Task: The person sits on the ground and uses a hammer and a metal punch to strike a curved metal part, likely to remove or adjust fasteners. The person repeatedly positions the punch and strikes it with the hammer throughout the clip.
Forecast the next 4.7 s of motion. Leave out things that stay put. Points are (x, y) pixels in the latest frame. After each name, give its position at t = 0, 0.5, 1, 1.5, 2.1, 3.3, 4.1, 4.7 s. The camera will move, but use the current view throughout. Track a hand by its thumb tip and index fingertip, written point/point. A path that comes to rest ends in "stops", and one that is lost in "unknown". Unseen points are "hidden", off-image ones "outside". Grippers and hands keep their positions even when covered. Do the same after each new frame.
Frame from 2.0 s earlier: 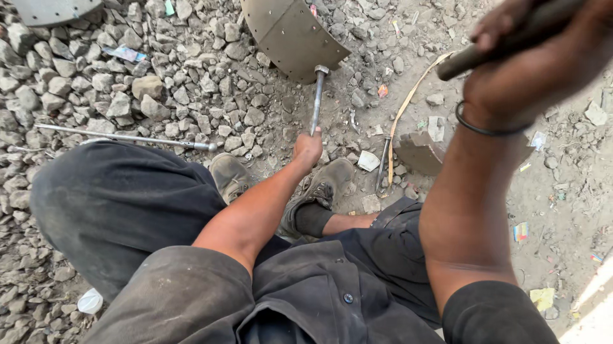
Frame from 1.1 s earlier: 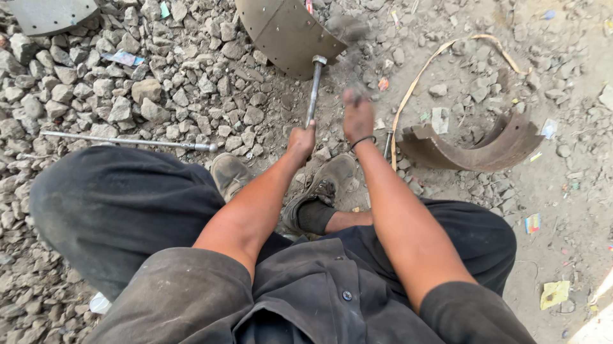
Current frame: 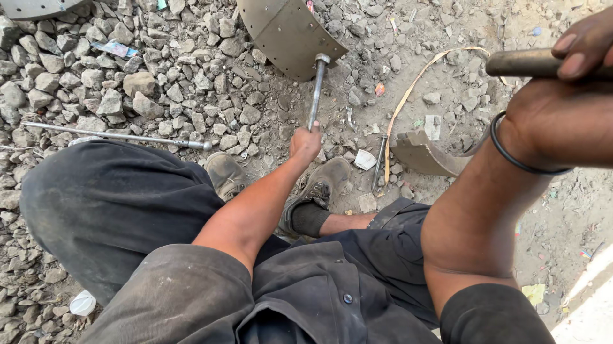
ball-peen hammer: (575, 64) (548, 83) (373, 96) (372, 116) (370, 134) (361, 114) (351, 135) (356, 139)
long hex-head bolt: (317, 94) (313, 98) (294, 115) (285, 180) stops
curved brake shoe with riveted lining: (289, 34) (289, 34) (289, 34) (289, 34) (289, 41) (288, 61) (311, 63) (314, 59)
left hand: (316, 123)/(311, 136) (312, 124)/(309, 140) (297, 130)/(288, 138) (300, 152)/(289, 152) (249, 31)/(256, 50) (254, 54)/(249, 59) (281, 78)/(274, 65) (298, 37)/(295, 42)
right hand: outside/(600, 70) (460, 75)/(429, 67) (354, 107)/(357, 116) (381, 131)/(384, 129) (382, 136)/(386, 135) (369, 121)/(376, 120) (346, 163)/(350, 161) (352, 168)/(356, 169)

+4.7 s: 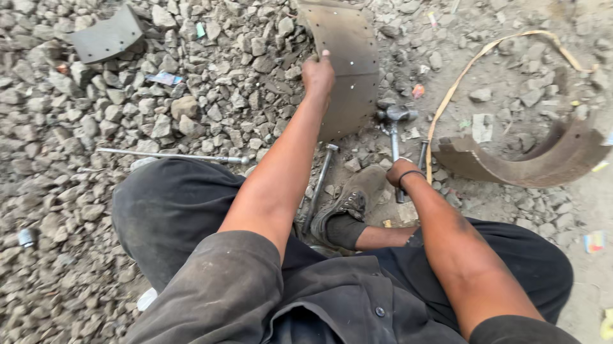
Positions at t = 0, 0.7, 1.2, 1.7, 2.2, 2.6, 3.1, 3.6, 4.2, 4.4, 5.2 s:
ball-peen hammer: (395, 141) (393, 139) (390, 155) (390, 155) (390, 155) (390, 155) (388, 135) (387, 138) (387, 138) (386, 139) (403, 101)
curved brake shoe with riveted lining: (343, 69) (339, 72) (334, 81) (334, 81) (341, 78) stops
metal punch: (422, 159) (422, 159) (422, 159) (419, 143) (385, 114) (332, 102) (310, 80) (322, 80) (328, 82) (337, 92) (346, 95)
left hand: (328, 46)/(326, 50) (306, 31)/(308, 42) (299, 57)/(298, 64) (295, 62)/(290, 73) (351, 97)/(347, 109) (330, 87)/(329, 90) (310, 66)/(309, 74) (319, 71)/(316, 81) (323, 76)/(323, 82) (332, 85)/(329, 86) (343, 81)/(340, 83)
right hand: (391, 173)/(395, 173) (389, 170)/(396, 167) (399, 163)/(404, 165) (410, 157)/(420, 158) (374, 108)/(371, 101) (339, 124)/(341, 117) (381, 151)/(390, 149) (384, 155)/(393, 153) (383, 156)/(390, 155) (381, 154)/(391, 151) (386, 99)/(392, 122)

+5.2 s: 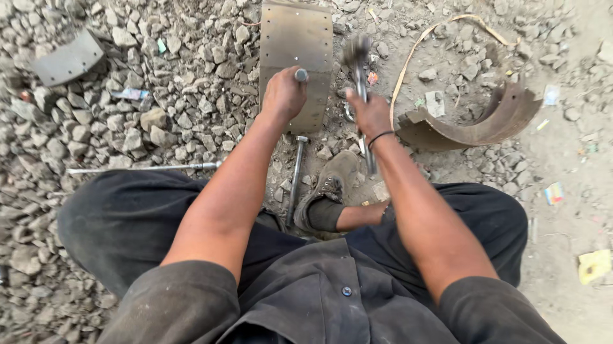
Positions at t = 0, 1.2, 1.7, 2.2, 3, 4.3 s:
ball-peen hammer: (362, 91) (353, 105) (346, 110) (359, 75) (366, 90) (337, 123)
metal punch: (301, 76) (280, 39) (278, 44) (306, 45) (283, 20) (293, 140)
left hand: (303, 78)/(302, 80) (295, 39)/(291, 42) (293, 46)/(289, 48) (307, 49)/(304, 49) (295, 16)/(288, 19) (292, 161)/(293, 149)
right hand: (345, 88)/(354, 110) (348, 110)/(355, 135) (342, 116)/(348, 139) (360, 90)/(353, 108) (357, 104)/(359, 114) (321, 133)/(328, 131)

